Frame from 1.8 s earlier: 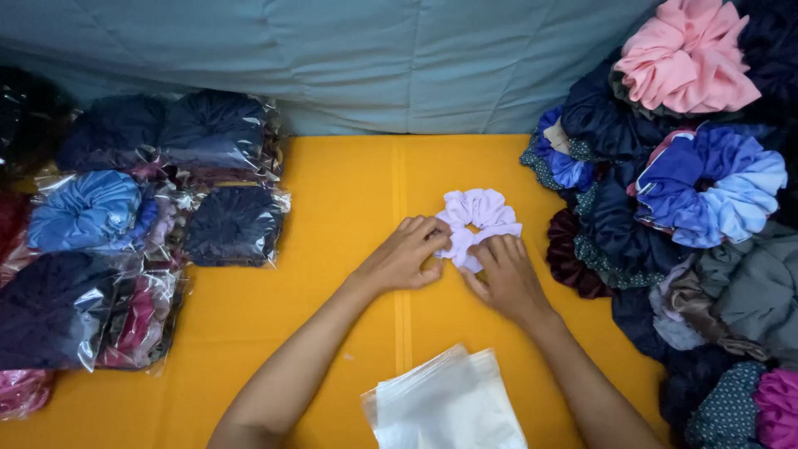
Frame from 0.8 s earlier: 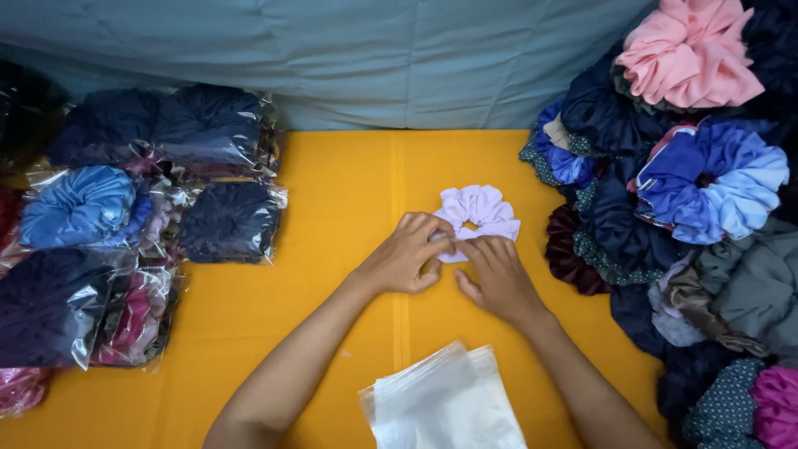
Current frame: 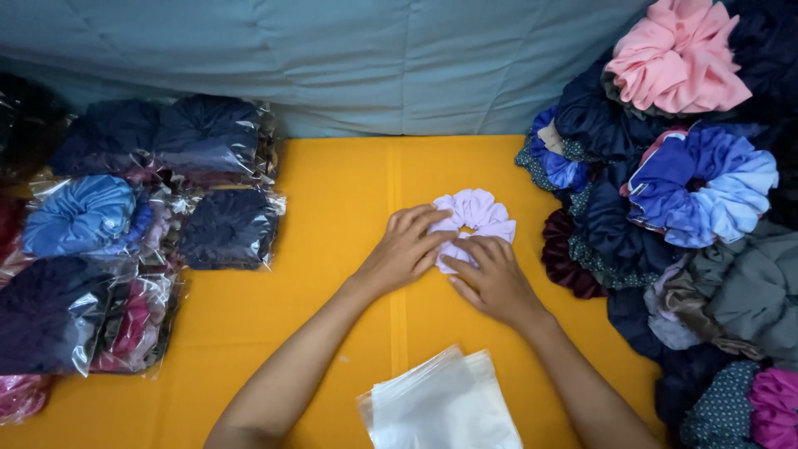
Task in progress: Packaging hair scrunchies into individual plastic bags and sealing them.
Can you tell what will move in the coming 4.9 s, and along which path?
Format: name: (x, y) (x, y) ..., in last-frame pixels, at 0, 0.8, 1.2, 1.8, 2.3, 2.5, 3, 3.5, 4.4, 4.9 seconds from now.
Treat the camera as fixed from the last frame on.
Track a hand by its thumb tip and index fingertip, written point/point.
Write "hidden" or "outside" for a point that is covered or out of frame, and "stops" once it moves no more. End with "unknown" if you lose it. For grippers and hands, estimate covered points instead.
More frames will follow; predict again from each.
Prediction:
lavender scrunchie: (471, 229) (465, 234) (468, 231) (466, 234) (466, 234) (466, 234) (466, 234) (462, 231) (470, 236) (511, 237)
clear plastic bag: hidden hidden hidden hidden hidden (443, 393) (423, 293) (392, 231) (396, 205) (402, 208)
left hand: (438, 249)/(453, 239) (445, 253)/(446, 235) (441, 250)/(441, 231) (439, 250)/(440, 231) (439, 247)/(439, 230) (443, 245)/(446, 237) (408, 260)/(433, 208) (368, 205)/(351, 161) (402, 218)/(403, 197) (411, 246)/(417, 234)
right hand: (451, 278)/(444, 261) (465, 258)/(461, 231) (433, 349)/(416, 330) (464, 342)/(453, 336) (463, 360)/(467, 360) (467, 348)/(471, 348) (460, 229)/(459, 222) (467, 228)/(442, 211) (476, 232)/(457, 225) (517, 231)/(513, 211)

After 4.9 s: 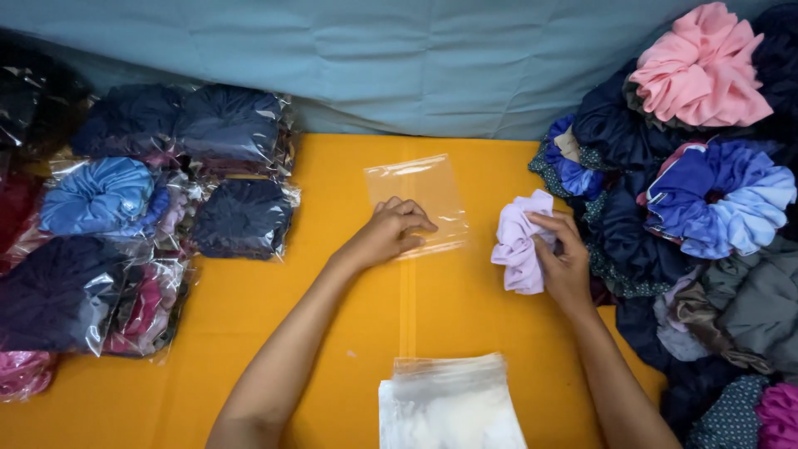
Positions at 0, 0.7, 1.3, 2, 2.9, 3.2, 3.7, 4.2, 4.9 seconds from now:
lavender scrunchie: (526, 242) (448, 254) (440, 257) (449, 252) (454, 247) (454, 248) (450, 249) (453, 241) (454, 221)
clear plastic bag: (416, 207) (416, 200) (422, 190) (440, 186) (436, 179) (439, 181) (436, 183) (434, 188) (447, 188)
left hand: (423, 246)/(430, 233) (424, 228)/(430, 225) (424, 228)/(437, 222) (434, 245)/(458, 225) (442, 238)/(458, 221) (434, 238)/(451, 208) (432, 231)/(446, 213) (432, 235)/(452, 217) (420, 221)/(418, 208)
right hand: (532, 236)/(529, 216) (454, 249)/(442, 230) (449, 255)/(433, 241) (460, 241)/(457, 237) (457, 238)/(472, 192) (464, 240)/(468, 210) (461, 243)/(447, 223) (464, 230)/(462, 219) (463, 211)/(480, 182)

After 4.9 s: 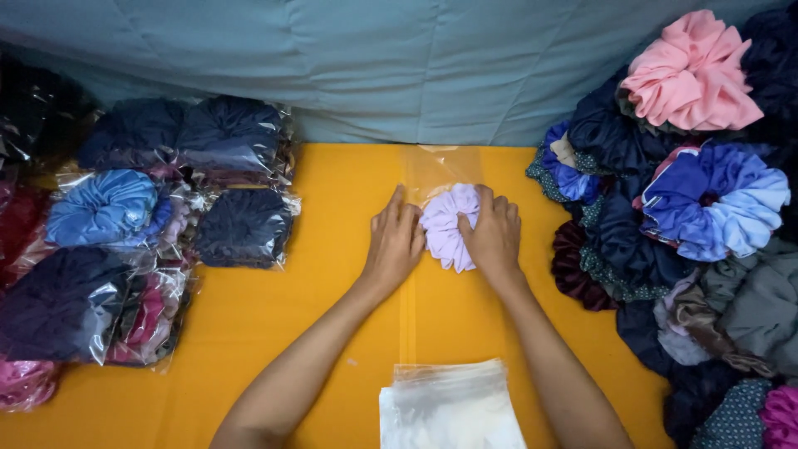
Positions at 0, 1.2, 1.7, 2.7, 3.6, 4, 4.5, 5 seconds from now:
clear plastic bag: (446, 195) (450, 201) (454, 205) (454, 206) (450, 209) (451, 211) (453, 210) (460, 225)
left hand: (420, 228)/(418, 215) (426, 224)/(416, 213) (436, 243)/(424, 218) (436, 245)/(419, 212) (433, 228)/(427, 206) (439, 231)/(440, 205) (436, 233)/(445, 213) (444, 263)/(448, 246)
right hand: (462, 217)/(479, 189) (485, 243)/(487, 198) (484, 225)/(491, 200) (487, 229)/(491, 202) (495, 224)/(486, 202) (468, 258)/(447, 235) (436, 248)/(438, 217) (449, 267)/(445, 232)

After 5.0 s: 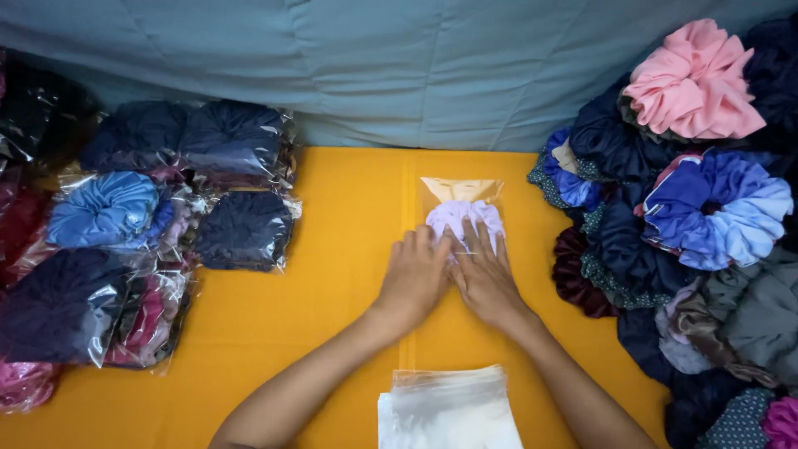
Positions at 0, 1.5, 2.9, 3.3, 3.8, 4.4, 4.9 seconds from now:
lavender scrunchie: (464, 232) (461, 214) (460, 211) (463, 209) stops
left hand: (447, 264)/(450, 247) (449, 313)/(450, 283) (458, 312)/(453, 294) (471, 194)/(476, 188) (472, 167)/(467, 183) (471, 196)/(473, 191) (470, 231)/(484, 211)
right hand: (452, 268)/(448, 233) (438, 228)/(438, 195) (440, 218)/(435, 187) (432, 223)/(447, 194) (438, 210)/(442, 192) (440, 255)/(438, 231) (439, 255)/(441, 231)

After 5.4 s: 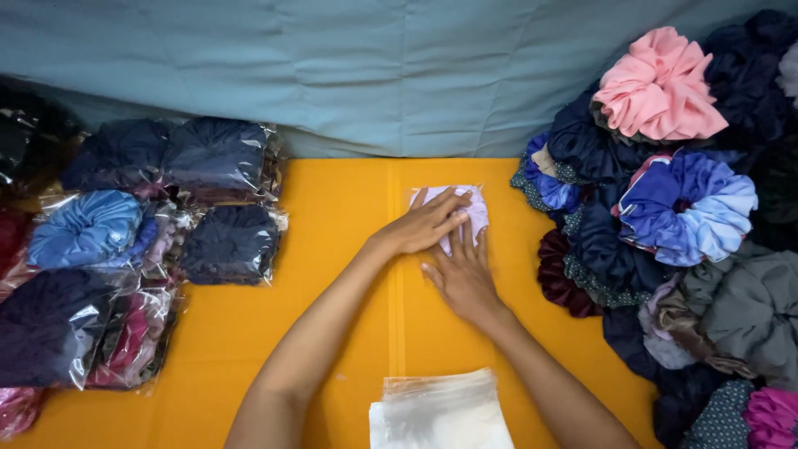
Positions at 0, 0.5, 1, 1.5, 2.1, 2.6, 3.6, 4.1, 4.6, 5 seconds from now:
left hand: (469, 215)/(471, 212) (467, 240)/(481, 216) (471, 246)/(484, 226) (466, 235)/(482, 224) (463, 243)/(481, 223) (460, 245)/(481, 227) (444, 257)/(441, 249) (425, 252)/(426, 246) (424, 242)/(422, 241) (421, 240)/(419, 240)
right hand: (421, 267)/(426, 238) (434, 267)/(441, 243) (429, 271)/(439, 246) (438, 292)/(437, 263) (498, 244)/(501, 217) (503, 253)/(486, 243) (482, 240)/(483, 235) (489, 236)/(491, 232) (488, 236)/(489, 231) (498, 235)/(497, 224)

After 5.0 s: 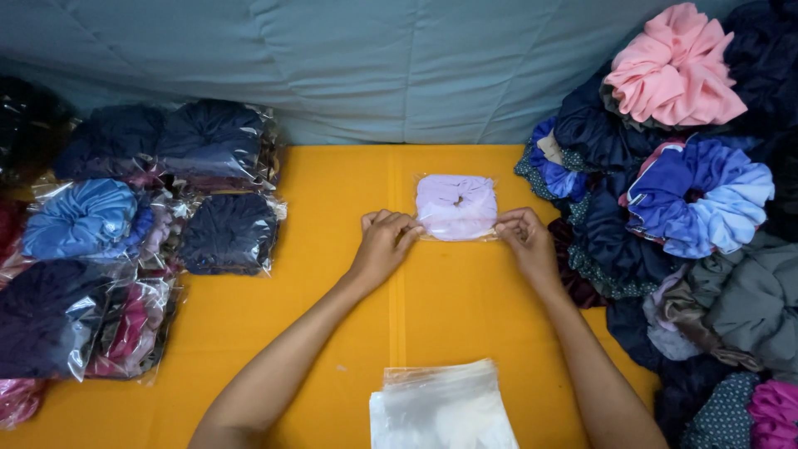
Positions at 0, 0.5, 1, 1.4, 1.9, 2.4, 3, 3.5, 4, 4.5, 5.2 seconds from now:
lavender scrunchie: (456, 206) (457, 208) (456, 208) (451, 207) (450, 221) (440, 238) stops
clear plastic bag: (456, 208) (457, 209) (456, 209) (451, 208) (450, 220) (438, 238) stops
left hand: (422, 233)/(419, 233) (422, 230)/(416, 225) (430, 241)/(426, 222) (414, 238)/(419, 216) (411, 203)/(404, 202) (404, 216)/(397, 198) (438, 230)/(432, 199) stops
right hand: (500, 228)/(500, 216) (497, 233)/(491, 227) (490, 239)/(488, 220) (491, 244)/(487, 220) (494, 197)/(488, 200) (474, 213)/(473, 215) (476, 215)/(479, 202) (468, 221)/(469, 194) (444, 247)/(444, 213) stops

